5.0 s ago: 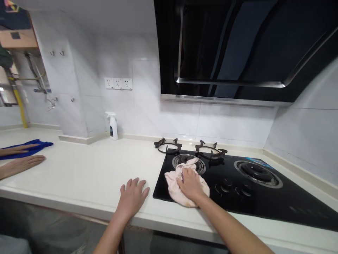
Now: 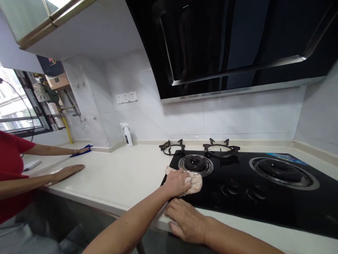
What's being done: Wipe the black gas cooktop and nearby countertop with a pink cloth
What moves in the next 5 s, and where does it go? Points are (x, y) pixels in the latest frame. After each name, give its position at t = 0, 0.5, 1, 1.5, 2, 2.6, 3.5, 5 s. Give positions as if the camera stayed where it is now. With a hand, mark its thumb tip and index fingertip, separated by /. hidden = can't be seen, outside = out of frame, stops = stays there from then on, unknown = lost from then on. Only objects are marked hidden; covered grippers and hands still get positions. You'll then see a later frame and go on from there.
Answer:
pink cloth: (187, 181) (141, 183) (147, 199) (211, 229) (212, 226) (196, 230) (143, 209) (208, 233)
left hand: (189, 182)/(188, 178) (140, 183)/(141, 178) (147, 198)/(148, 192) (223, 253)/(219, 226) (220, 246)/(209, 203) (157, 191)/(156, 184) (143, 180)/(148, 178) (152, 189)/(152, 184)
right hand: (170, 230)/(167, 221) (215, 221)/(209, 208) (217, 215)/(215, 198) (224, 208)/(217, 197) (225, 200)/(215, 192) (198, 242)/(190, 207) (135, 225)/(135, 197) (205, 241)/(197, 223)

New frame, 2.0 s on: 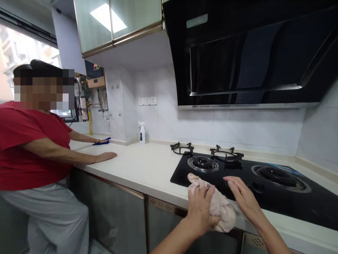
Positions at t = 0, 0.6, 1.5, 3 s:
pink cloth: (215, 202) (202, 203) (158, 186) (212, 207)
left hand: (221, 218)/(214, 185) (172, 172)/(171, 168) (159, 165)/(161, 166) (166, 172)/(165, 170)
right hand: (227, 180)/(220, 177) (203, 212)/(198, 187) (152, 197)/(153, 176) (208, 214)/(203, 199)

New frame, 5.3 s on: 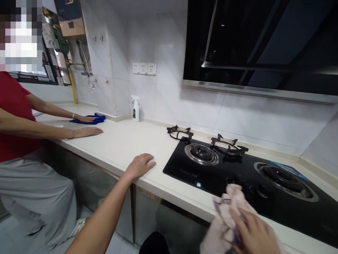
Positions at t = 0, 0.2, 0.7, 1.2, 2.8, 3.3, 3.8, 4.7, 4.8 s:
pink cloth: (230, 223) (185, 202) (154, 191) (179, 199) (152, 184) (195, 198) (127, 173) (147, 150) (148, 151)
left hand: (155, 162)/(154, 159) (155, 163)/(154, 160) (151, 160)/(153, 155) (181, 218)/(183, 175) (148, 200)/(151, 171) (196, 225)/(199, 197) (118, 182)/(127, 164) (159, 152)/(154, 146) (159, 152)/(153, 146)
right hand: (232, 233)/(231, 211) (183, 211)/(181, 191) (155, 194)/(152, 173) (192, 203)/(192, 175) unknown

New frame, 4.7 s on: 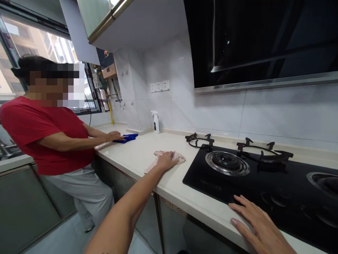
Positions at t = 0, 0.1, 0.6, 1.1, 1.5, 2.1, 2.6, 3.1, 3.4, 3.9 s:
pink cloth: (168, 159) (168, 160) (139, 231) (137, 248) outside outside outside (174, 193) (175, 196) (168, 191)
left hand: (178, 161)/(174, 155) (179, 161)/(173, 155) (152, 213)/(145, 216) (139, 217)/(148, 222) (120, 238)/(129, 244) outside outside/(135, 238) (130, 229)/(136, 223) (146, 193)/(151, 191) (156, 164)/(157, 164)
right hand: (235, 223)/(230, 206) (237, 223)/(230, 206) (234, 221)/(229, 208) (152, 244)/(157, 218) (142, 251)/(151, 250) (141, 230)/(150, 233) (133, 237)/(144, 240) (199, 179)/(206, 179) (188, 182)/(193, 172) (162, 195)/(162, 183)

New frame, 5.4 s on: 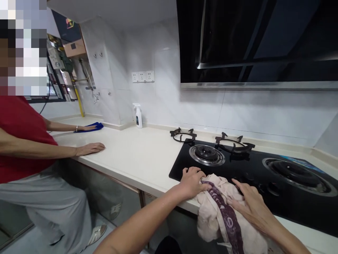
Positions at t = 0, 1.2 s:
pink cloth: (224, 212) (200, 173)
left hand: (212, 188)/(207, 179) (196, 160)/(200, 156)
right hand: (229, 197)/(229, 182) (215, 169)/(208, 168)

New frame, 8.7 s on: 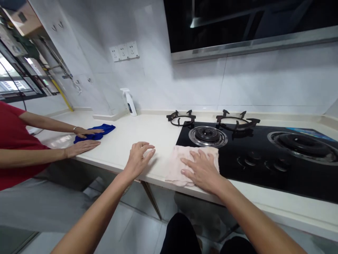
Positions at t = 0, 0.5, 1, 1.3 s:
pink cloth: (193, 166) (229, 150) (207, 163) (173, 154)
left hand: (153, 150)/(154, 149) (152, 156)/(152, 155) stops
right hand: (184, 170)/(183, 159) (223, 143)/(224, 145) (199, 161)/(202, 160) (176, 147)/(172, 144)

